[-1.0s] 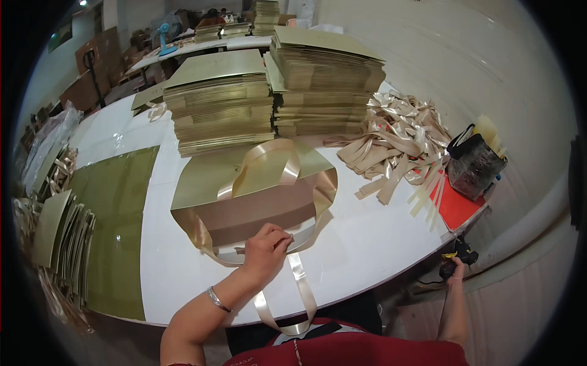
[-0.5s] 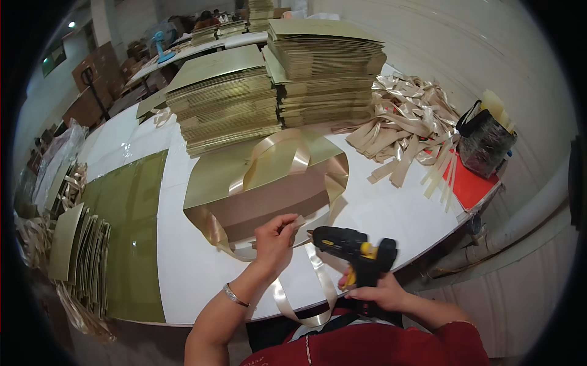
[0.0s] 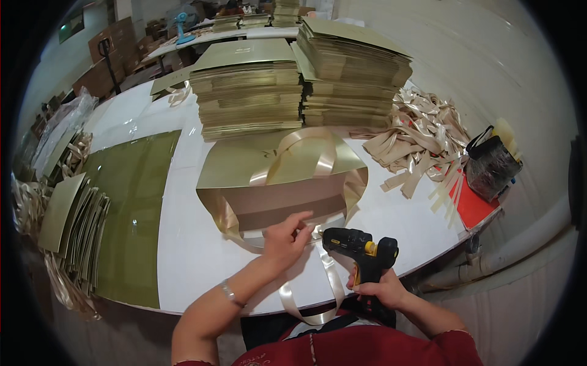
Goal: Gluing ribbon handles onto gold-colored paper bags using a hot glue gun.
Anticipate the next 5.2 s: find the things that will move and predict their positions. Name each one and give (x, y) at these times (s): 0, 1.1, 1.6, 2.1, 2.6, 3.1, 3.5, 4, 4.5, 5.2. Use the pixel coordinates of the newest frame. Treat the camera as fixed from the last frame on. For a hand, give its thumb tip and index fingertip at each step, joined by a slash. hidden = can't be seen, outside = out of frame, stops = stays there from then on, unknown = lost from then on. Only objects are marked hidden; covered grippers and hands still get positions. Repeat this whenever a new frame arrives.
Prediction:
black and yellow hot glue gun: (367, 253) (328, 255) (327, 235) (391, 230) (479, 248) stops
gold paper bag with ribbon handles: (282, 183) (271, 190) (275, 189) (287, 188) (299, 189) (300, 191) (285, 189) (301, 181) (286, 174) (292, 168)
left hand: (310, 228)/(311, 217) (262, 263)/(263, 259) (268, 269)/(272, 264) (269, 268)/(267, 265) (260, 261)/(260, 261) (255, 261)/(256, 259) (226, 242)/(218, 239) (271, 251)/(258, 245) (296, 251)/(284, 234) (249, 263)/(252, 255)
right hand: (356, 290)/(354, 272) (337, 293)/(328, 274) (330, 271)/(329, 259) (388, 269)/(379, 247) (465, 251)/(464, 254) (473, 251)/(467, 253) (405, 224)/(404, 209) (342, 230)/(343, 219) (304, 249)/(299, 216) (348, 229)/(341, 221)

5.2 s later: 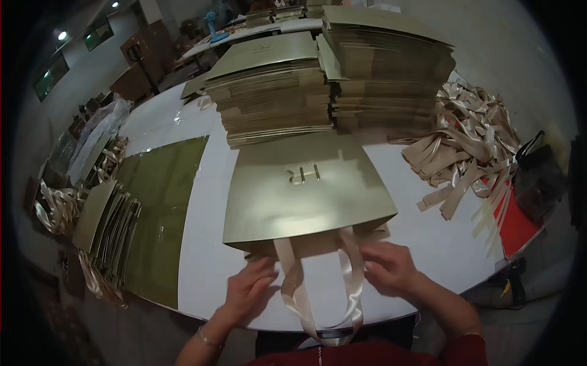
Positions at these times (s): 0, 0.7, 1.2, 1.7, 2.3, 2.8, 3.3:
gold paper bag with ribbon handles: (307, 190) (194, 182) (93, 218) stops
gold paper bag without handles: (264, 53) (264, 53) (264, 53) (256, 58) (289, 187) (330, 208) (336, 202)
left hand: (265, 278)/(269, 270) (245, 243)/(241, 238) (83, 241)/(77, 236) (117, 230)/(107, 222) (198, 251)/(174, 232) (303, 261)/(297, 230) (316, 216)/(311, 223)
right hand: (370, 256)/(366, 244) (288, 245)/(286, 251) (284, 72)/(279, 58) (273, 90)/(274, 79) (371, 210)/(359, 207) (341, 271)/(341, 249) (294, 316)/(287, 303)

